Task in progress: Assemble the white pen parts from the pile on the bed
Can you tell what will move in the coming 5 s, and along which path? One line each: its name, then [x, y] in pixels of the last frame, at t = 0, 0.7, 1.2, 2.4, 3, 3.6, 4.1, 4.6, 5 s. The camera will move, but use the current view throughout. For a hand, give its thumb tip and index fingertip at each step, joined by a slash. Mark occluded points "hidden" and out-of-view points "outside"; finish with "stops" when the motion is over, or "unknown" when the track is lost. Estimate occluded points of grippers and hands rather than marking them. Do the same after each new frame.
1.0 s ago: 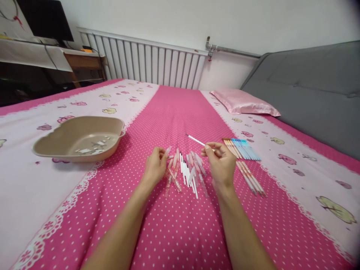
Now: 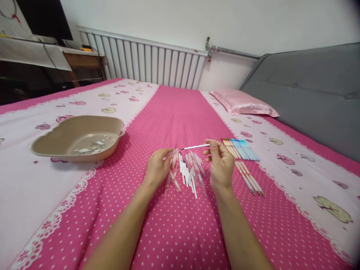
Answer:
white pen refill: [196, 147] [188, 152] [182, 150] [174, 144] [178, 146] [182, 150] [184, 153] stops
pink patterned pen barrel: hidden hidden hidden [191, 159] [201, 150] [207, 143] [205, 145] [200, 146] [197, 148]
left hand: [171, 155]/[174, 151] [177, 159]/[181, 154] [177, 156]/[179, 152] [173, 154]/[174, 152] [175, 155]/[177, 152] [175, 157]/[178, 154] [175, 159]/[179, 155] stops
right hand: [212, 141]/[206, 141] [204, 145]/[205, 136] [199, 147]/[198, 137] [187, 159]/[189, 149] [198, 148]/[201, 148] [209, 143]/[207, 141] [208, 143]/[205, 142] [200, 146]/[196, 143] [197, 147]/[194, 142]

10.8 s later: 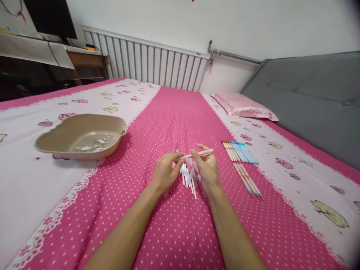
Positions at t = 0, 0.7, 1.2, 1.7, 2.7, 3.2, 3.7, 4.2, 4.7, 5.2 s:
translucent pink pen grip section: [185, 157] [187, 159] [185, 156] [185, 157] [172, 149] [203, 156] [252, 178] [268, 186] [263, 189] [262, 188]
pink patterned pen barrel: [202, 153] [202, 151] [198, 146] [196, 145] [169, 131] [201, 139] [257, 157] [267, 170] [254, 174] [253, 173]
left hand: [184, 160]/[186, 156] [185, 162]/[186, 160] [185, 158]/[189, 160] [184, 162]/[181, 164] [180, 153]/[172, 151] [147, 179]/[143, 171] [147, 201]/[136, 183] [148, 200]/[137, 183] stops
right hand: [193, 149]/[198, 144] [191, 151]/[197, 139] [189, 152]/[194, 140] [188, 154]/[189, 144] [173, 162]/[173, 159] [203, 168]/[203, 163] [256, 193]/[251, 184] [276, 194]/[274, 194] [268, 194]/[270, 194] [267, 193]/[267, 193]

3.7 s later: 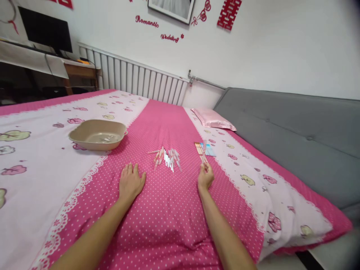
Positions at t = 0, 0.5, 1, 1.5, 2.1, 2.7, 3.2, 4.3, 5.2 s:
translucent pink pen grip section: [204, 159] [217, 168] [215, 170] stops
pink patterned pen barrel: [205, 147] [216, 157] [210, 161] stops
left hand: [144, 172]/[136, 165] [145, 172]/[137, 165] [145, 172]/[137, 165] [144, 172]/[136, 164] [144, 172]/[136, 164] [143, 172]/[136, 165] [142, 178]/[136, 169] [135, 197]/[130, 183] [67, 178]/[60, 166]
right hand: [204, 165]/[204, 163] [220, 171]/[220, 172] [216, 172]/[219, 172] [216, 171]/[217, 172] [215, 170]/[216, 172] [217, 172]/[219, 172] [217, 179]/[228, 179] [217, 192]/[227, 193] [217, 190]/[226, 192]

